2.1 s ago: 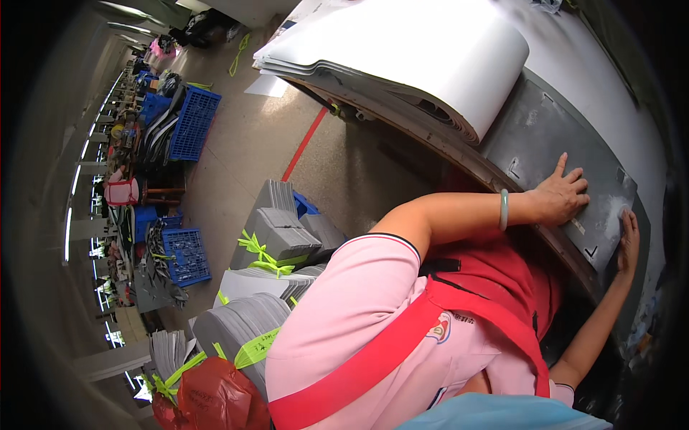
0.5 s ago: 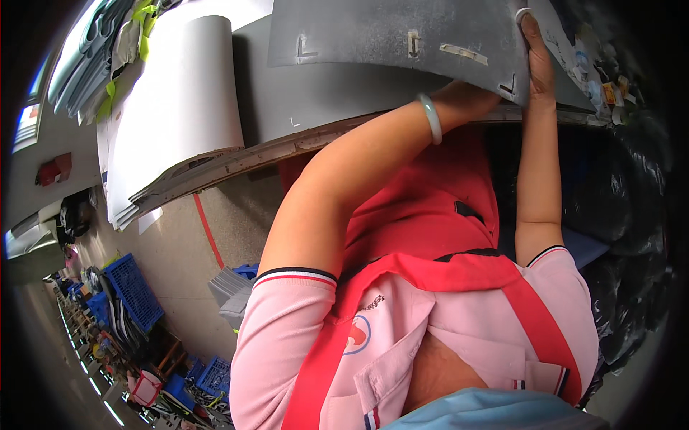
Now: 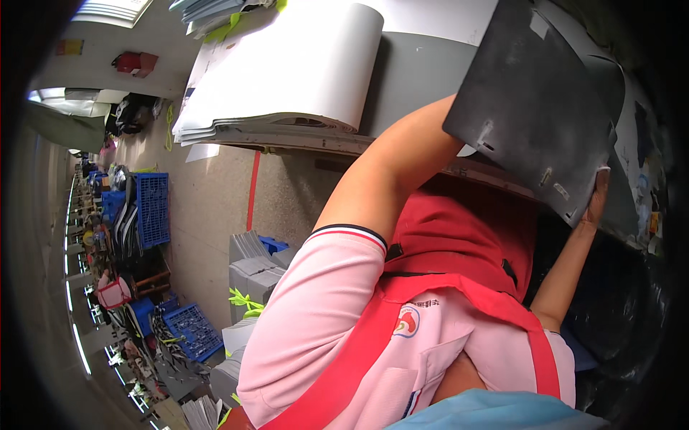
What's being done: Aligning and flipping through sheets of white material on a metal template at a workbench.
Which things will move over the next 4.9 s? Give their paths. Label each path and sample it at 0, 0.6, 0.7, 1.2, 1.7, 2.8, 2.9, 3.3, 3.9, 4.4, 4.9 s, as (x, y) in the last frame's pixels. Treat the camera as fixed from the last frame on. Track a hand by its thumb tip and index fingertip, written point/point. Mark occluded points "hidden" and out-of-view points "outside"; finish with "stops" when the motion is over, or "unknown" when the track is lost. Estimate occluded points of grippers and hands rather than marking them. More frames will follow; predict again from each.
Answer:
dark gray slotted template: (535, 107) (544, 114) (540, 108) (471, 117) (467, 126) (468, 126) (473, 111) stops
white tailor's chalk: (604, 169) (609, 168) (611, 162) (558, 114) (553, 120) (554, 119) (554, 119) (564, 122) (537, 171) (544, 178) (542, 82)
gray sheet with white backing: (415, 75) (303, 68) (312, 71) (308, 81) stops
left hand: (527, 60)/(526, 59) (207, 106)/(207, 109) (215, 118)/(209, 125) (396, 127)/(400, 117) (416, 148)/(419, 137) (439, 149)/(437, 139) (472, 149)/(472, 141) (500, 138)/(502, 133) (498, 136)/(507, 122) stops
right hand: (604, 169)/(594, 154) (608, 171)/(596, 158) (609, 165)/(596, 152) (558, 116)/(557, 117) (553, 120)/(555, 127) (551, 122)/(553, 127) (549, 121)/(550, 121) (560, 127)/(561, 125) (537, 174)/(541, 169) (541, 169)/(544, 163) (543, 84)/(544, 84)

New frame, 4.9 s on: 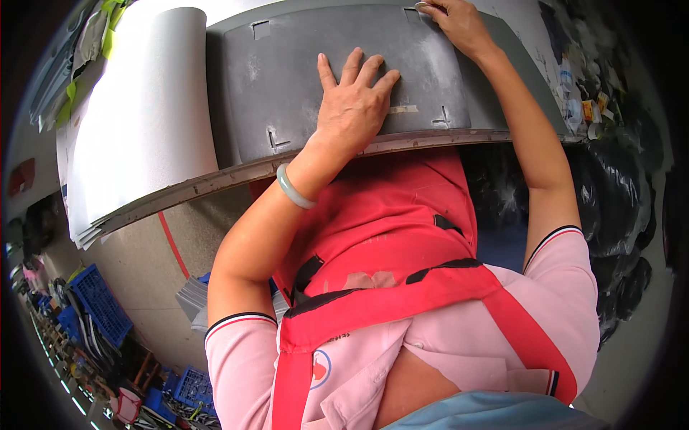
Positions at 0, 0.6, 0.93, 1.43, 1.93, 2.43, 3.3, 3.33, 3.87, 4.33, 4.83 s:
dark gray slotted template: (344, 67) (344, 67) (344, 67) (344, 67) (344, 67) (344, 67) (344, 67) (344, 67) (344, 67) (407, 57) (370, 70)
white tailor's chalk: (422, 6) (421, 8) outside (261, 19) (268, 22) (290, 122) (294, 122) (297, 118) (463, 27) hidden hidden
left hand: (381, 91)/(394, 72) (385, 92)/(395, 72) (387, 91)/(397, 73) (397, 94)/(399, 71) (398, 95)/(404, 66) (405, 92)/(404, 67) (402, 80)/(394, 54) (399, 76)/(389, 50) (390, 82)/(393, 66) (375, 147)/(379, 130) (338, 133)/(343, 117)
right hand: (424, 8)/(425, 8) (422, 4)/(421, 4) outside (260, 20)/(263, 16) (270, 11)/(274, 14) (284, 112)/(291, 113) (296, 119)/(299, 105) (300, 114)/(303, 103) (464, 27)/(460, 24) (471, 17)/(463, 16) (462, 22)/(457, 22)

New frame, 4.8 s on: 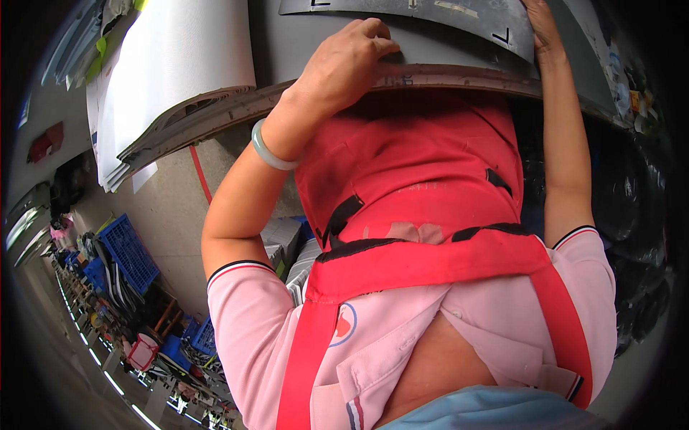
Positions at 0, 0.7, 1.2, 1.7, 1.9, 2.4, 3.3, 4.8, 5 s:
dark gray slotted template: (420, 11) (413, 13) (409, 4) outside (459, 4) (484, 10) (401, 22) (393, 26) (393, 26)
white tailor's chalk: hidden hidden hidden (594, 30) (576, 40) (576, 48) outside hidden hidden
gray sheet with white backing: (431, 45) (431, 45) (431, 45) (327, 43) (274, 20) (210, 19) (184, 60) stops
left hand: (387, 62)/(392, 48) (369, 62)/(379, 50) (365, 59)/(392, 40) (508, 41)/(521, 37) (488, 9)/(499, 3) (67, 84)/(65, 75) (341, 70)/(344, 49) (329, 73)/(324, 65) (329, 74)/(323, 65)
right hand: outside outside outside (594, 34)/(584, 23) (577, 45)/(571, 36) (576, 51)/(560, 37) outside outside outside

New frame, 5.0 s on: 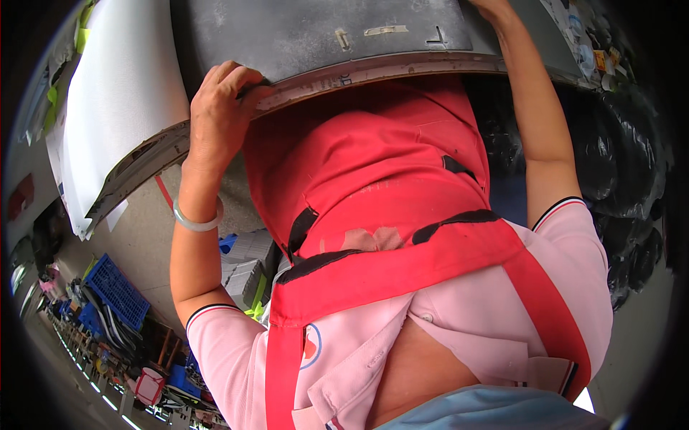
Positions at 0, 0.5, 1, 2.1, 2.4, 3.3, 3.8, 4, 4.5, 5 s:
dark gray slotted template: (326, 24) (329, 25) (310, 9) stops
white tailor's chalk: hidden hidden outside (456, 42) outside outside hidden hidden hidden (265, 63)
left hand: (263, 89)/(254, 81) (287, 73)/(278, 61) (369, 19)/(369, 11) (366, 16)/outside (363, 18)/outside (367, 21)/(374, 2) (375, 23)/(377, 2) (378, 21)/(377, 0) (377, 20)/outside (385, 20)/outside
right hand: outside outside outside (450, 32)/(452, 28) outside outside outside outside outside (251, 58)/(260, 52)

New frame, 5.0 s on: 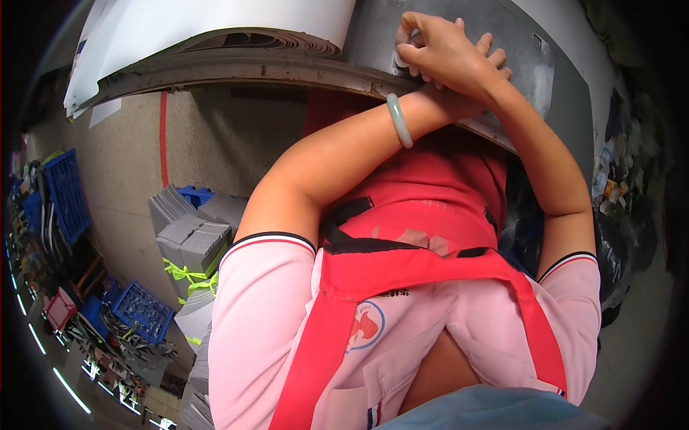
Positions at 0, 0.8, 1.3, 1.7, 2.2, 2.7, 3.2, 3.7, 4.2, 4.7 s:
dark gray slotted template: (458, 38) (458, 38) (457, 45) (505, 58) (498, 64) (493, 65) (465, 42) (527, 50) (543, 64) (537, 49)
white tailor's chalk: (404, 57) (491, 31) (554, 72) hidden hidden hidden hidden (615, 136) (585, 146) hidden
gray sheet with white backing: (573, 107) (573, 107) (573, 107) (573, 107) (573, 107) (573, 107) (573, 107) (430, 46) (430, 41) outside
left hand: (497, 89)/(504, 71) (498, 80)/(506, 65) (497, 84)/(509, 76) (453, 96)/(461, 82) (459, 102)/(467, 90) (470, 101)/(475, 99) (416, 69)/(444, 64) (573, 152)/(582, 150) unknown
right hand: (397, 44)/(404, 45) (494, 41)/(493, 36) (554, 72)/(545, 67) (566, 69)/(557, 60) (563, 71)/(553, 59) (561, 70)/(554, 62) (561, 69)/(554, 60) (610, 141)/(604, 121) (587, 147)/(575, 126) (606, 158)/(597, 140)

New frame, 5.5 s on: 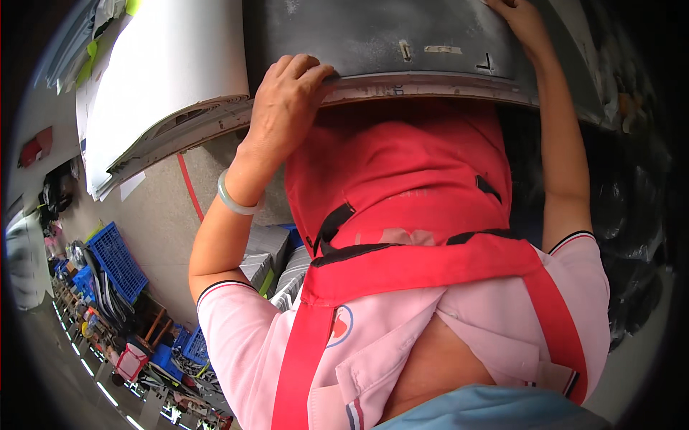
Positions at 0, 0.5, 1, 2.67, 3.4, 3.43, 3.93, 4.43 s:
dark gray slotted template: (388, 30) (381, 38) (384, 35) (382, 17) stops
white tailor's chalk: hidden hidden hidden (488, 64) outside outside outside outside
left hand: (328, 81)/(332, 67) (319, 84)/(318, 73) (321, 83)/(316, 74) (421, 32)/(424, 15) (417, 35)/(428, 19) stops
right hand: outside/(492, 6) (486, 1)/(491, 10) (482, 0)/(485, 5) (488, 66)/(490, 60) outside outside outside outside

